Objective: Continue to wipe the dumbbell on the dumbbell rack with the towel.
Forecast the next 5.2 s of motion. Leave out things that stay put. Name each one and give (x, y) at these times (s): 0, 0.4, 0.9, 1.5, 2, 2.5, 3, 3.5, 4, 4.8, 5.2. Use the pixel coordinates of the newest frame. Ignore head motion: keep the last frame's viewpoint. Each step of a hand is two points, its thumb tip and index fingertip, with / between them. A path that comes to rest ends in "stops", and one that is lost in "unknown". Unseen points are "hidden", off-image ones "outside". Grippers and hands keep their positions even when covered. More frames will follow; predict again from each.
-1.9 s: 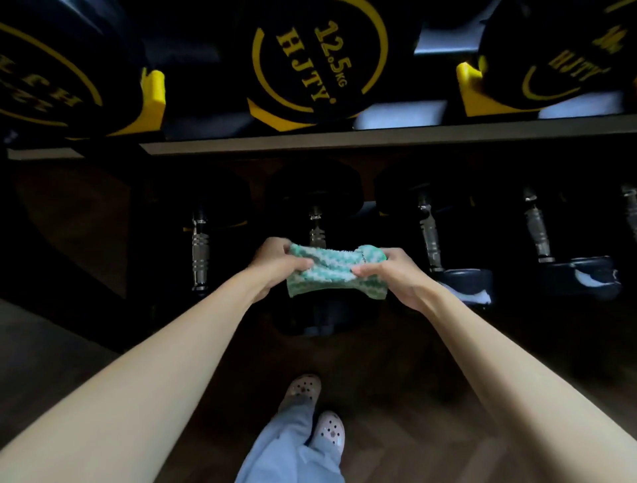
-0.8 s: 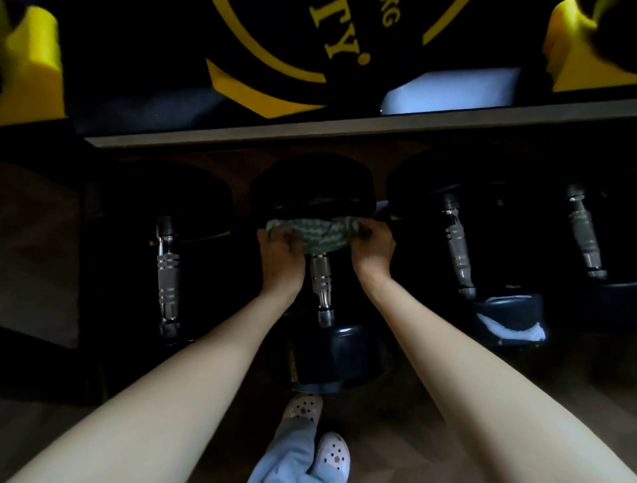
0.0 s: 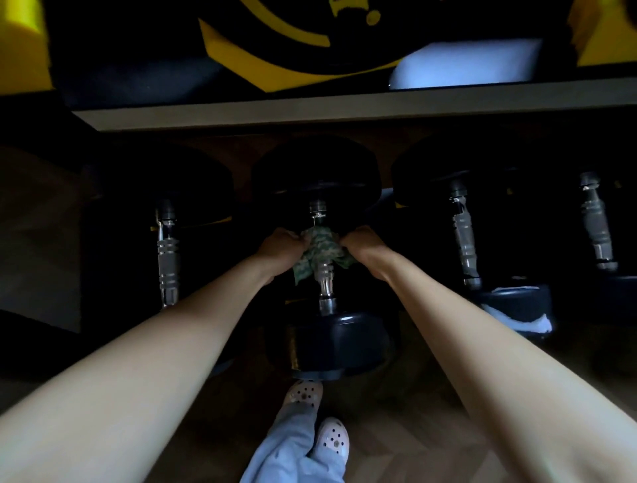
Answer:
green and white towel: (321, 251) (324, 293) (327, 298) (383, 243) (374, 240) (309, 229) (314, 276) (322, 294) (393, 265) (363, 289) (306, 408)
left hand: (310, 231)/(307, 252) (318, 278)/(314, 278) (320, 293)/(324, 303) (337, 236)/(349, 237) (361, 259)/(370, 236) (269, 240)/(287, 242) (265, 255)/(281, 257) (272, 287)/(286, 284) (273, 256)/(288, 260) (287, 251)/(304, 245) (266, 299)/(279, 288)
right hand: (337, 242)/(337, 239) (348, 267)/(344, 267) (347, 284)/(340, 287) (395, 258)/(382, 261) (377, 229)/(358, 228) (327, 242)/(308, 209) (321, 278)/(300, 260) (333, 303)/(313, 300) (403, 251)/(380, 247) (366, 293)/(354, 279) (328, 408)/(301, 387)

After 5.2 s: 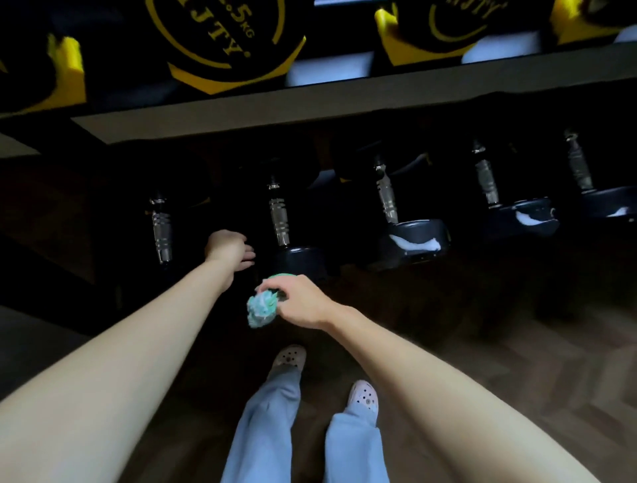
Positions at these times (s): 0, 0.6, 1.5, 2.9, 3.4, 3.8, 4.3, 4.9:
green and white towel: (263, 307) (490, 250) (445, 232) (385, 213) (431, 217) (468, 250) (404, 242) (395, 281)
left hand: (232, 240)/(244, 238) (352, 254)/(359, 241) (395, 269)/(379, 225) (349, 242)/(343, 200) (350, 230)/(342, 196) (361, 250)/(365, 214) (353, 249)/(350, 223) (334, 244)/(347, 231)
right hand: (277, 304)/(259, 295) (498, 247)/(491, 233) (453, 229)/(444, 226) (391, 210)/(398, 219) (442, 207)/(425, 204) (482, 246)/(475, 233) (415, 241)/(408, 229) (401, 271)/(385, 265)

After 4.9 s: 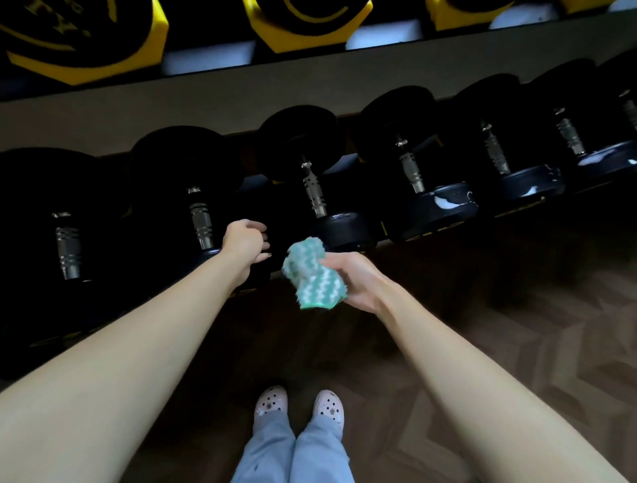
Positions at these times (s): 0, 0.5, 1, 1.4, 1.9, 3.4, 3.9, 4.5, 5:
green and white towel: (313, 274) (359, 245) (368, 256) (405, 236) (375, 242) (343, 163) (327, 161) (325, 181) (333, 203)
left hand: (249, 242)/(265, 228) (353, 259)/(341, 220) (370, 240)/(350, 219) (311, 214)/(305, 204) (275, 232)/(266, 220) (326, 162)/(325, 157) (290, 169)/(296, 170) (298, 186)/(294, 187) (305, 216)/(302, 215)
right hand: (316, 263)/(302, 259) (361, 248)/(364, 222) (384, 232)/(349, 239) (398, 240)/(411, 229) (373, 263)/(388, 243) (337, 160)/(337, 145) (333, 161)/(326, 148) (332, 176)/(330, 167) (336, 197)/(332, 191)

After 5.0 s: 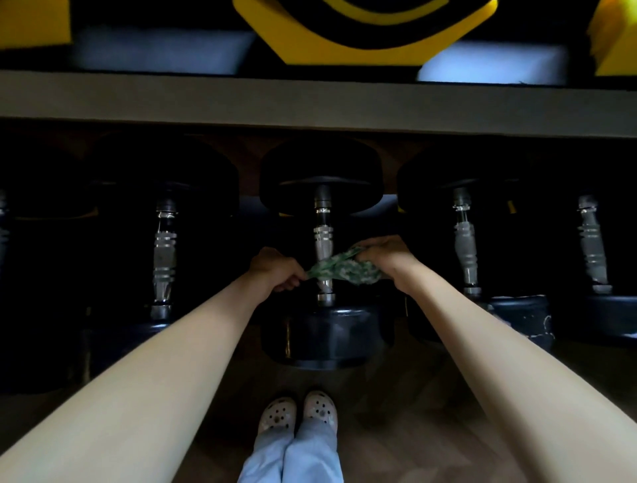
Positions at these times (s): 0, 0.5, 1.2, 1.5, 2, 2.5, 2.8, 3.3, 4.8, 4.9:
green and white towel: (347, 267) (360, 277) (416, 262) (410, 270) (369, 239) (328, 220) (339, 252) (337, 291) outside outside
left hand: (306, 276)/(300, 277) (315, 290)/(309, 286) (335, 261)/(360, 227) (378, 222)/(384, 241) (330, 233)/(340, 230) (293, 216)/(311, 216) (302, 247)/(311, 248) (316, 288)/(323, 287) outside outside
right hand: (354, 259)/(351, 247) (369, 262)/(362, 254) (409, 247)/(399, 264) (405, 264)/(386, 253) (364, 245)/(358, 210) (341, 228)/(328, 204) (347, 256)/(330, 234) (356, 281)/(332, 279) outside outside

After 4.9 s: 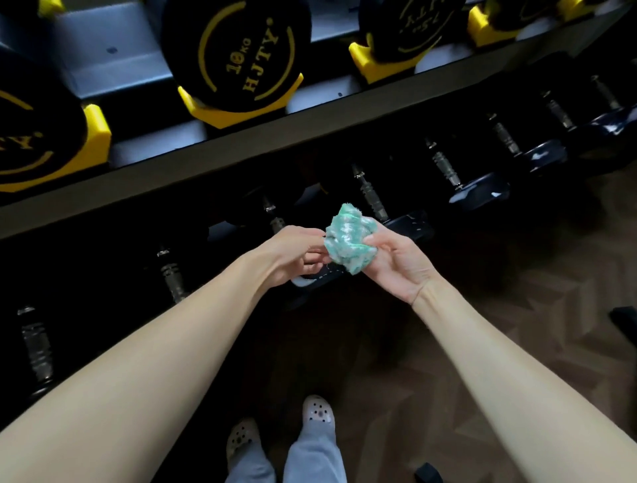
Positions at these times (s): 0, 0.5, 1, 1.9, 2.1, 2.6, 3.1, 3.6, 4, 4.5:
green and white towel: (349, 239) (368, 245) (347, 254) (299, 273) (327, 236) (336, 219) (301, 240) (277, 259) (396, 201) (426, 222)
left hand: (339, 247)/(343, 244) (277, 233)/(279, 222) (269, 273)/(257, 263) (214, 277)/(218, 264) (242, 265)/(243, 251) (256, 250)/(255, 242) (253, 258)/(257, 254) (236, 273)/(239, 266) (284, 240)/(291, 233) (313, 245)/(316, 237)
right hand: (358, 242)/(341, 220) (368, 241)/(362, 231) (343, 249)/(343, 242) (305, 260)/(292, 259) (336, 235)/(321, 227) (335, 227)/(344, 214) (304, 245)/(301, 242) (279, 259)/(279, 259) (394, 213)/(397, 195) (429, 231)/(433, 221)

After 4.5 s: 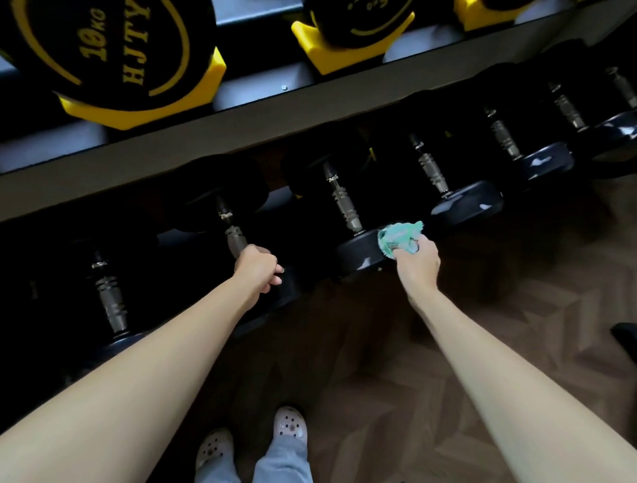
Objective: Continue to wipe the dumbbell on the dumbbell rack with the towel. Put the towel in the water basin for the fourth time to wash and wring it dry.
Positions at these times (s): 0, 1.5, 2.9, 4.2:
green and white towel: (399, 238) (209, 228) (258, 258) hidden
left hand: (264, 263)/(270, 252) (186, 259)/(196, 259) (199, 248)/(210, 248) unknown
right hand: (402, 249)/(408, 237) (218, 231)/(213, 217) (262, 244)/(256, 247) unknown

